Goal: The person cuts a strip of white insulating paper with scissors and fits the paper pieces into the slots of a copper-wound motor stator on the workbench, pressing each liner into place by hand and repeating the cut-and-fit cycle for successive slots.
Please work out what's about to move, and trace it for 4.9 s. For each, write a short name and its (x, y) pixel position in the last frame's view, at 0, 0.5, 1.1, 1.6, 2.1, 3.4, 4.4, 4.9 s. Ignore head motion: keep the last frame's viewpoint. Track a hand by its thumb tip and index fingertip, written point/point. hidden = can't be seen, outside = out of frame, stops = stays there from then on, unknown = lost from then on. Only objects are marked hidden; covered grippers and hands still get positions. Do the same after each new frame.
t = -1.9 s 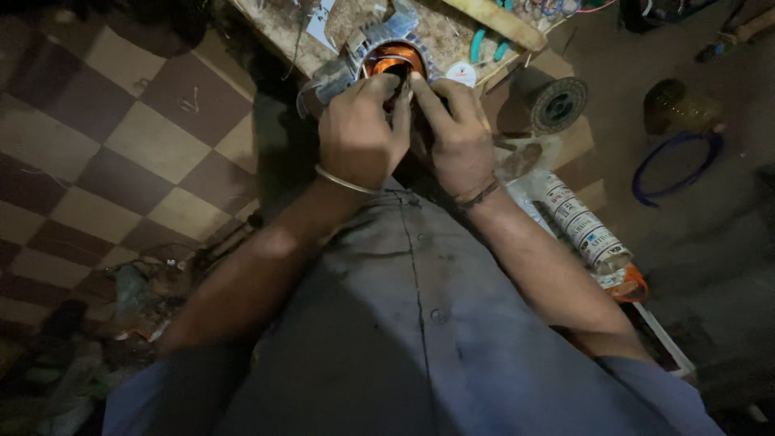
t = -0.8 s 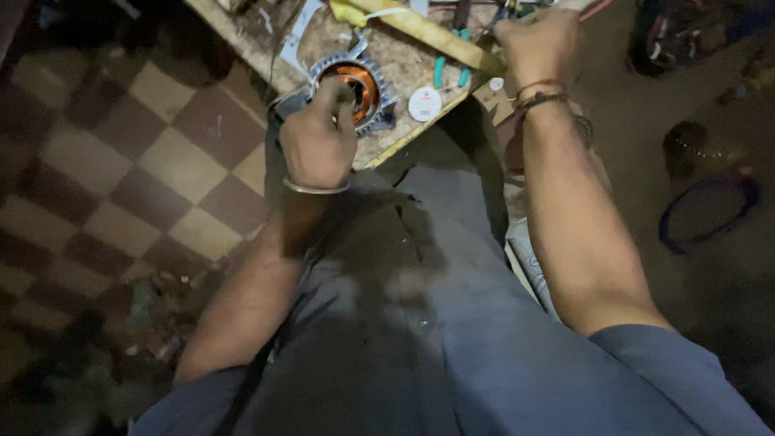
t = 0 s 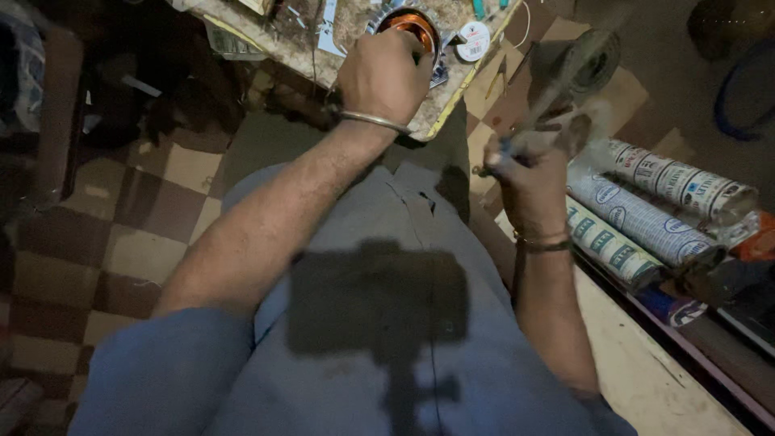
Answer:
blue-handled metal scissors: (547, 99) (460, 113) (453, 117) (449, 116) (447, 119) (459, 113) (465, 113) (467, 108)
left hand: (425, 56)/(420, 52) (422, 50)/(413, 43) (424, 47)/(410, 46) (419, 47)/(405, 46) (426, 48)/(410, 50) (420, 55)/(408, 57) (416, 60)/(409, 48) (395, 38)/(398, 26)
right hand: (491, 152)/(501, 153) (460, 156)/(491, 154) (463, 166)/(486, 165) (459, 167)/(483, 162) (454, 169)/(474, 167) (475, 159)/(495, 155) (491, 155)/(508, 150) (496, 149)/(512, 141)

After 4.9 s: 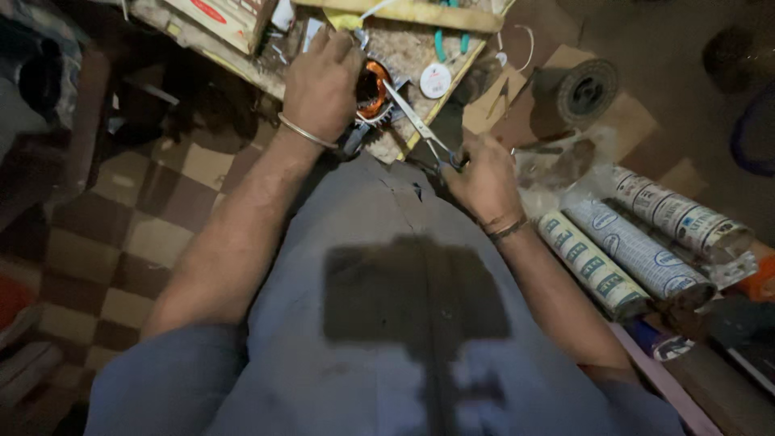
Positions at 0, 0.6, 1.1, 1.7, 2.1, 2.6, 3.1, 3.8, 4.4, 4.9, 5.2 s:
blue-handled metal scissors: (423, 130) (462, 118) (541, 78) (483, 104) (388, 146) (385, 147) (397, 143) (398, 153) (398, 138) (400, 131) (399, 122)
white paper strip with clipped corners: hidden (312, 31) (407, 86) (291, 94) (202, 98) (204, 106) (220, 121) (202, 118) (227, 108) (207, 79) (218, 89)
left hand: (355, 66)/(357, 56) (351, 66)/(356, 52) (392, 74)/(389, 54) (322, 110)/(332, 88) (249, 121)/(257, 92) (245, 130)/(257, 109) (256, 150)/(265, 119) (236, 156)/(253, 115) (254, 145)/(275, 110) (187, 70)/(218, 82) (181, 61)/(217, 102)
right hand: (449, 168)/(463, 161) (479, 162)/(497, 155) (478, 153)/(487, 121) (419, 221)/(417, 183) (387, 272)/(402, 240) (379, 267)/(403, 246) (410, 258)/(430, 243) (416, 251)/(436, 241) (417, 240)/(440, 227) (414, 224)/(436, 216) (408, 223)/(434, 210)

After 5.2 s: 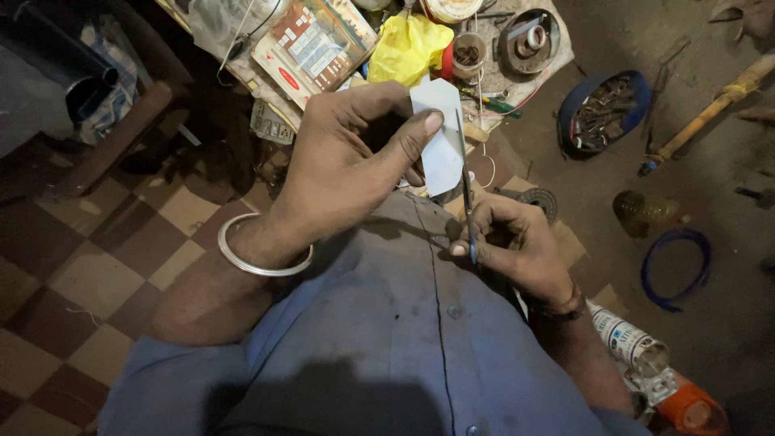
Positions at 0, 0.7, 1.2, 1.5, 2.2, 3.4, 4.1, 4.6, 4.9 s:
blue-handled metal scissors: (466, 184) (464, 180) (459, 179) (454, 177) (472, 150) (506, 258) (510, 271) (505, 269) (509, 263)
white paper strip with clipped corners: (438, 136) (436, 146) (424, 153) (412, 161) (370, 122) hidden hidden hidden hidden
left hand: (435, 121)/(427, 142) (436, 130)/(430, 140) (425, 138)/(422, 151) (414, 144)/(416, 150) (366, 113)/(360, 117) outside outside outside outside
right hand: (460, 249)/(478, 242) (455, 247)/(478, 243) (451, 243)/(470, 240) (457, 244)/(477, 239) (468, 187)/(476, 195) (490, 273)/(495, 290) (493, 287)/(493, 293) (489, 287)/(489, 295) (496, 277)/(495, 287)

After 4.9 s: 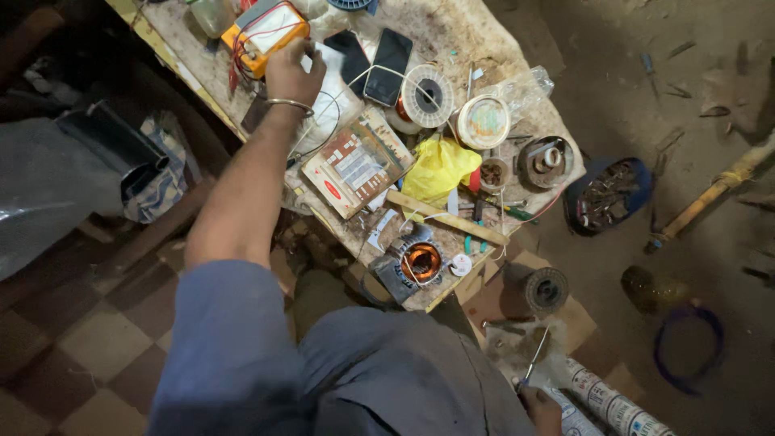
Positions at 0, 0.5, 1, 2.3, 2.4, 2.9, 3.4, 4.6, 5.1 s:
blue-handled metal scissors: (533, 361) (541, 283) (505, 253) (506, 247) (510, 245) (526, 244) (511, 256) (516, 256) (571, 276)
white paper strip with clipped corners: hidden hidden (437, 298) (473, 325) (475, 326) (472, 305) (469, 285) (474, 291) hidden
translucent white insulating paper sheet: (325, 67) (468, 280) (476, 273) (470, 293) (473, 291) (479, 290) (486, 292) (491, 291) (477, 271)
left hand: (322, 49)/(313, 48) (447, 245)/(443, 241) (412, 247)/(472, 234) (470, 312)/(470, 303) (470, 308)/(469, 303) (466, 298)/(467, 295) (469, 302)/(470, 301) (474, 310)/(475, 307) (463, 289)/(466, 291)
right hand: (520, 376)/(518, 385) (522, 310)/(537, 272) (482, 276)/(506, 252) (499, 297)/(521, 269) (500, 295)/(522, 267) (502, 297)/(528, 267) (493, 318)/(518, 279) (502, 318)/(526, 275) (507, 332)/(502, 301)

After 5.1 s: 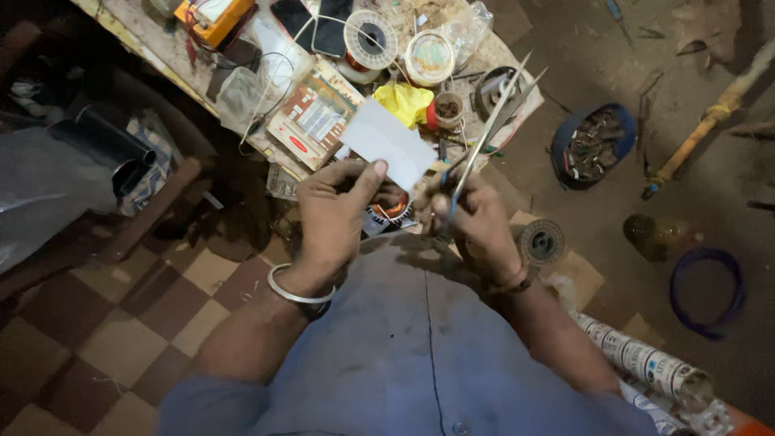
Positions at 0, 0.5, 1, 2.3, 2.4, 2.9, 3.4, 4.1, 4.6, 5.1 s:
blue-handled metal scissors: (481, 143) (422, 177) (424, 172) (424, 187) (425, 186) (423, 185) (426, 185) (430, 179) (435, 180) (437, 181)
translucent white insulating paper sheet: (387, 143) (380, 103) (381, 106) (381, 116) (380, 113) (379, 110) (382, 116) (393, 125) (394, 129) (403, 139)
left hand: (381, 165)/(388, 171) (376, 133)/(389, 139) (380, 139)/(391, 142) (370, 142)/(374, 145) (369, 139)/(374, 142) (367, 136)/(373, 140) (371, 141)/(375, 146) (381, 149)/(385, 151) (381, 150)/(386, 151) (391, 156)/(393, 160)
right hand: (432, 204)/(431, 185) (406, 249)/(406, 234) (406, 243)/(407, 232) (433, 245)/(442, 234) (432, 246)/(442, 234) (428, 249)/(442, 241) (441, 244)/(453, 240) (442, 246)/(455, 239) (451, 240)/(465, 233) (452, 239)/(466, 234)

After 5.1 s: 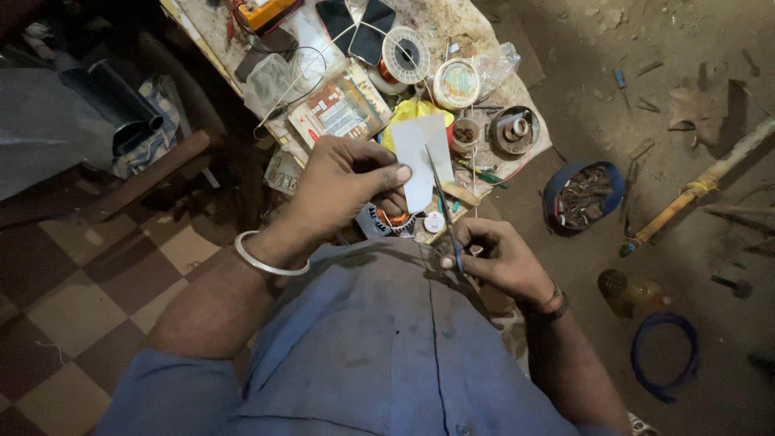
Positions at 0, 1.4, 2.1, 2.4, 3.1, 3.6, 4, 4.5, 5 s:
blue-handled metal scissors: (442, 203) (413, 182) (397, 192) (397, 198) (460, 144) (492, 166) (481, 162) stops
white paper strip with clipped corners: hidden hidden hidden hidden hidden hidden hidden (425, 213) (390, 197)
translucent white insulating paper sheet: (420, 157) (373, 162) (338, 174) (332, 179) (332, 162) (333, 191) (369, 184) (426, 196) (459, 190)
left hand: (406, 172)/(406, 175) (360, 169)/(358, 172) (323, 175)/(327, 159) (319, 178)/(324, 163) (315, 165)/(311, 155) (330, 196)/(332, 197) (369, 192)/(366, 191) (423, 198)/(422, 196) (403, 189)/(392, 193)
right hand: (447, 262)/(462, 259) (445, 228)/(467, 223) (445, 225)/(471, 217) (447, 231)/(474, 218) (463, 160)/(471, 168) (495, 180)/(505, 180) (475, 163)/(479, 161) (432, 203)/(431, 203) (459, 196)/(462, 195)

